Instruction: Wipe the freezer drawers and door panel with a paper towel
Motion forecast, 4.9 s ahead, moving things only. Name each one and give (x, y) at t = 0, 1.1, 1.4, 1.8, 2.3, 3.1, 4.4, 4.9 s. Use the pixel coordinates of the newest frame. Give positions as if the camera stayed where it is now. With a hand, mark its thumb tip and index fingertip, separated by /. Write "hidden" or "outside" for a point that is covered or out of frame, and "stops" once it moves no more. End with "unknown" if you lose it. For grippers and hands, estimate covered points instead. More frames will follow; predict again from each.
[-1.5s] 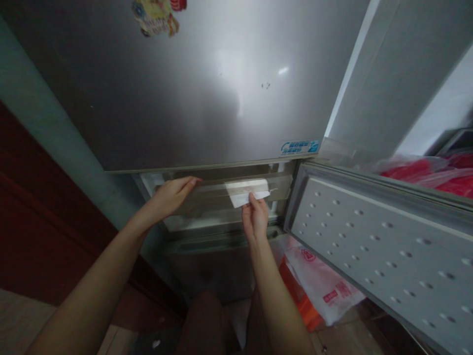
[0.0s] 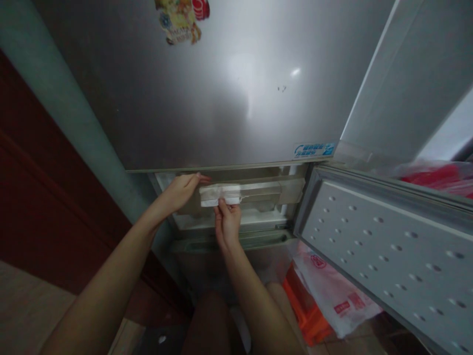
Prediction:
white paper towel: (220, 195) (251, 192) (257, 192) (218, 196) (252, 192) (262, 194) (256, 219) (254, 200)
right hand: (219, 198)/(223, 195) (251, 195)/(255, 193) (258, 195)/(264, 192) (214, 199)/(219, 196) (251, 195)/(255, 192) (263, 198)/(270, 191) (260, 221)/(258, 218) (245, 211)/(244, 194)

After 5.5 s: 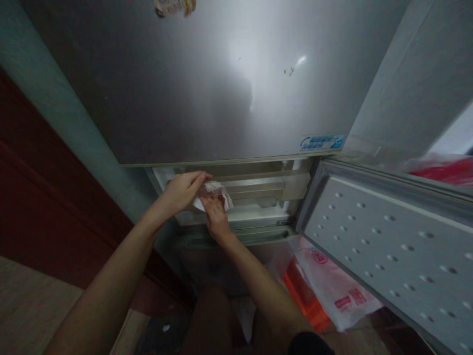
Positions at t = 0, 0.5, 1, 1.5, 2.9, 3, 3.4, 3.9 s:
white paper towel: (214, 197) (216, 209) (224, 207) (223, 194) (268, 214) (266, 223) (267, 231) (282, 219)
left hand: (207, 174)/(212, 178) (207, 175)/(212, 179) (208, 175)/(212, 179) (207, 176)/(213, 179) (209, 176)/(212, 180) (209, 177)/(212, 180) (205, 181)/(214, 171) (229, 205)/(228, 195)
right hand: (206, 210)/(195, 197) (214, 219)/(201, 210) (224, 218)/(207, 215) (221, 205)/(206, 202) (268, 228)/(260, 209) (269, 238)/(260, 217) (275, 242)/(268, 223) (287, 224)/(282, 216)

